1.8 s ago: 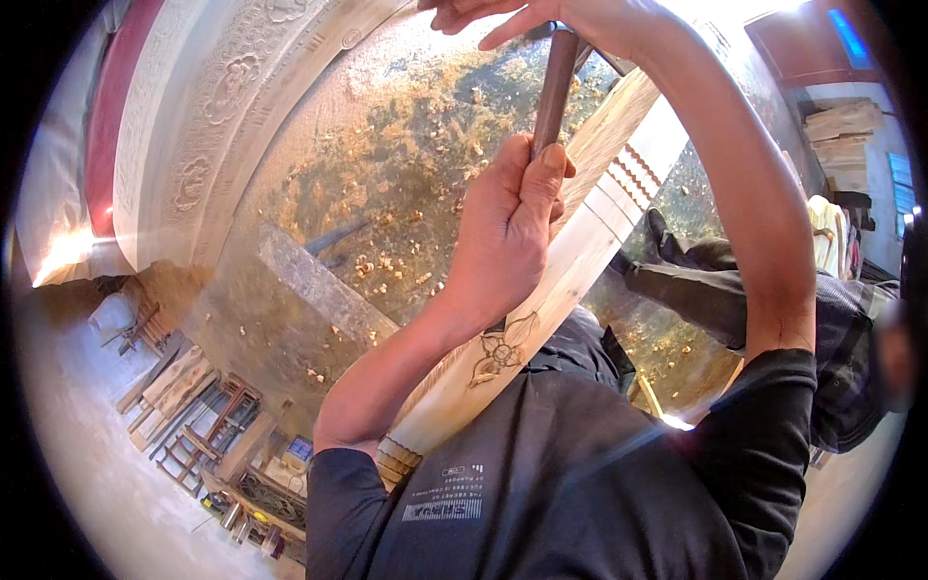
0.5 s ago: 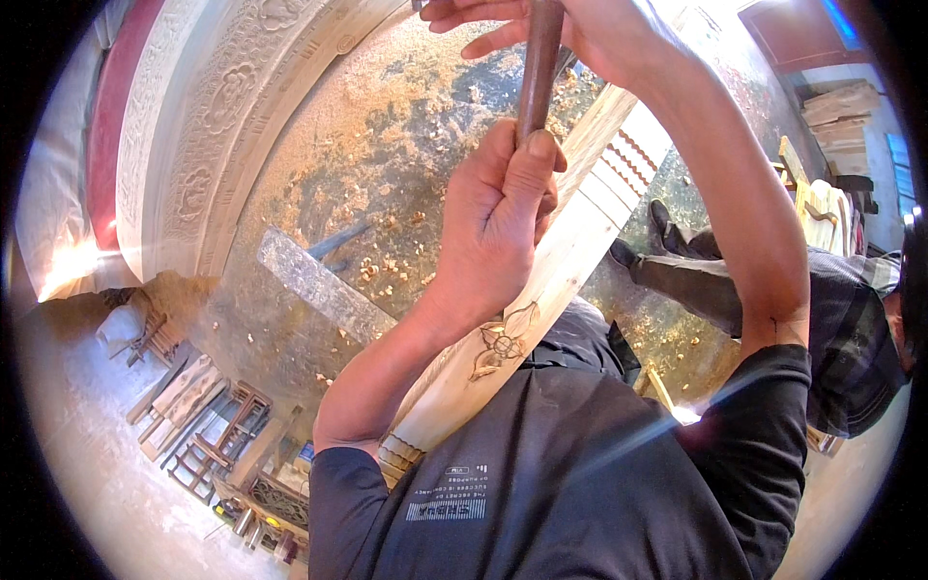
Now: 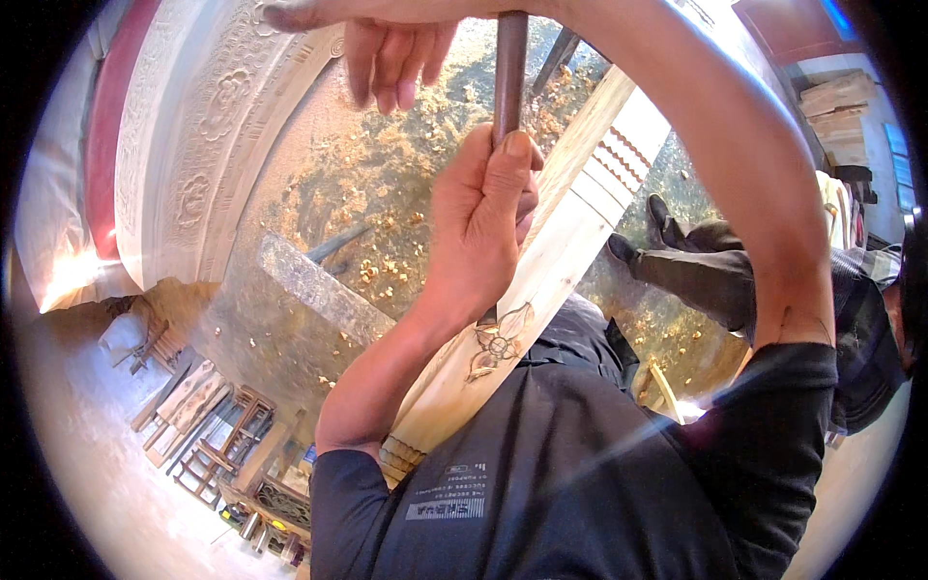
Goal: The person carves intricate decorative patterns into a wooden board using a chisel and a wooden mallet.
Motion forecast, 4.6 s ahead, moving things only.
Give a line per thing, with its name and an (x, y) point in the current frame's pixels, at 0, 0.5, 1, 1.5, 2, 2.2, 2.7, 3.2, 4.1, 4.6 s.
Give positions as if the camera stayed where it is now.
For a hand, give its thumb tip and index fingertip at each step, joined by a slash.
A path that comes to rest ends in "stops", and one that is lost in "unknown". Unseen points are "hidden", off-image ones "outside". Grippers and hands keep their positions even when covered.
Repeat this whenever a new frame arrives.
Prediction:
chisel with dark wooden handle: (505, 157) (493, 159) (452, 149) (499, 150) (570, 168) (588, 175) (584, 182) (587, 180) (592, 196) (586, 171)
left hand: (521, 131)/(538, 172) (498, 135)/(526, 169) (449, 111)/(499, 157) (502, 138)/(531, 170) (593, 156)/(582, 186) (618, 166)/(599, 197) (624, 168)/(600, 201) (622, 168)/(603, 201) (602, 171)/(608, 224) (607, 184)/(602, 168)
right hand: outside/(351, 19) outside/(361, 40) outside unknown

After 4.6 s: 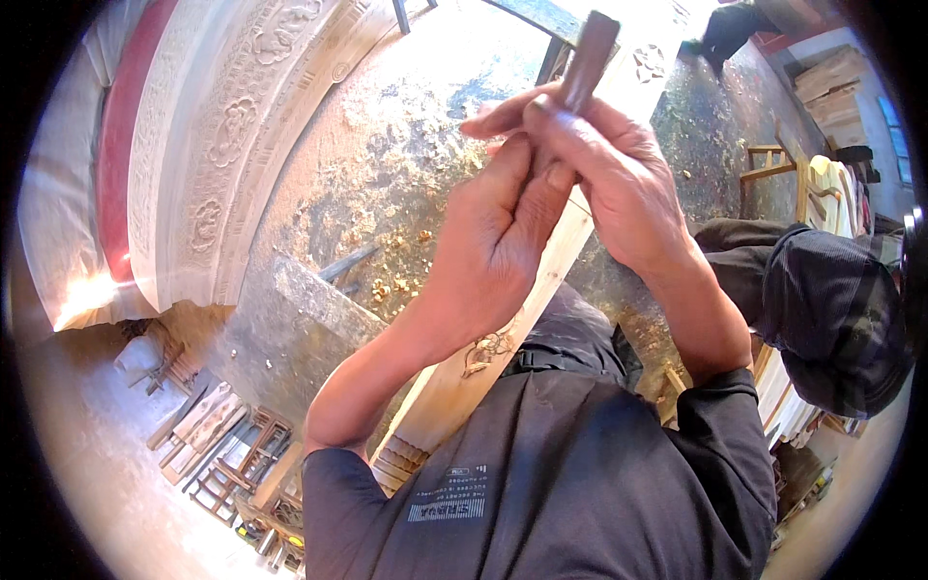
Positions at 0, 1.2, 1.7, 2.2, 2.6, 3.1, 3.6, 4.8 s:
chisel with dark wooden handle: (547, 162) (463, 171) (446, 173) (457, 178) (456, 179) (527, 174) (598, 162) (500, 188)
left hand: (567, 172)/(566, 160) (485, 277)/(486, 267) (479, 277)/(474, 280) (484, 281)/(477, 281) (484, 279)/(478, 277) (465, 289)/(466, 275) (476, 355)/(478, 334) (478, 343)/(469, 305)
right hand: (570, 99)/(510, 105) (443, 59)/(398, 106) (427, 52)/(401, 130) (453, 47)/(428, 124) (464, 56)/(443, 122) (555, 32)/(525, 79) (658, 25)/(616, 76) (524, 73)/(494, 116)

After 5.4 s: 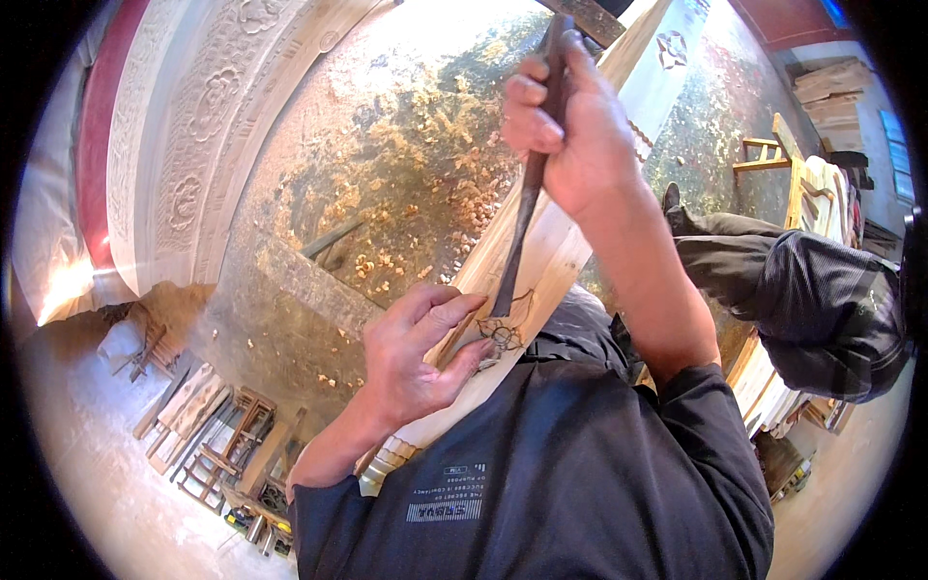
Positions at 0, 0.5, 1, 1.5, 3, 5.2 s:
chisel with dark wooden handle: (535, 165) (680, 170) (704, 228) (725, 251) (354, 305) (370, 248)
left hand: (484, 340)/(481, 297) (459, 357)/(437, 352) (490, 379)/(486, 351) (469, 398)/(458, 365) (384, 429)/(411, 304) (115, 75)/(289, 74)
right hand: (574, 41)/(539, 69) (734, 79)/(713, 93) (746, 165)/(719, 153) (755, 207)/(711, 186) (267, 337)/(256, 298) (293, 245)/(276, 178)

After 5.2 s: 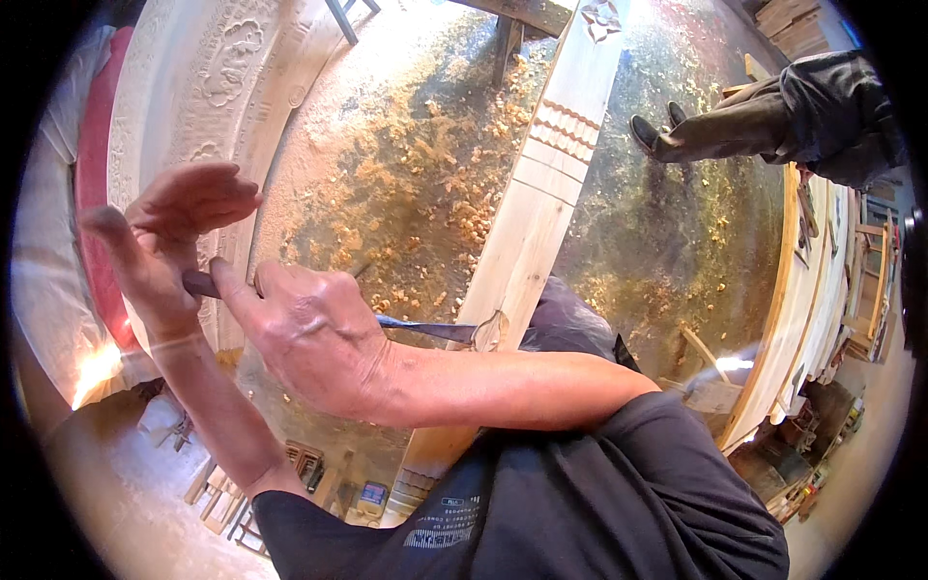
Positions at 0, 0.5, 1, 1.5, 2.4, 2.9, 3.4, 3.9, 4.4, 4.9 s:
chisel with dark wooden handle: (331, 310) (363, 201) (390, 172) (395, 174) (398, 174) (392, 174) (434, 156) (430, 168) (426, 170) (478, 205)
left hand: (82, 222)/(225, 172) (351, 263)/(380, 247) (462, 276)/(460, 260) (463, 267)/(464, 253) (462, 260)/(459, 248) (456, 239)/(442, 222) (469, 231)/(452, 230) (471, 236)/(448, 234) (464, 245)/(444, 245) (504, 227)/(469, 209)
right hand: (268, 320)/(236, 268) (280, 157)/(294, 146) (257, 68)/(281, 108) (267, 28)/(273, 89) (276, 34)/(287, 83) (276, 24)/(288, 88) outside (151, 9)/(228, 78) (96, 89)/(242, 126) (466, 102)/(432, 102)

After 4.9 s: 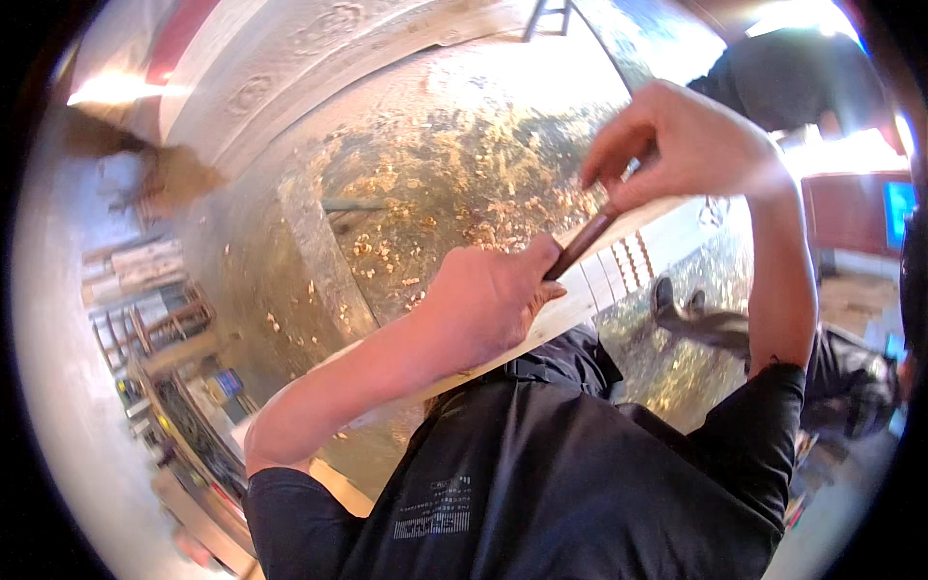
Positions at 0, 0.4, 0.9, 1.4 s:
chisel with dark wooden handle: (558, 264) (610, 262) (592, 237) (583, 229)
left hand: (555, 289)/(545, 259) (636, 281)/(612, 236) (609, 243)/(584, 212) (590, 238)/(568, 195)
right hand: (617, 206)/(594, 181) (660, 244)/(640, 225) (637, 207)/(615, 195) (622, 189)/(601, 181)

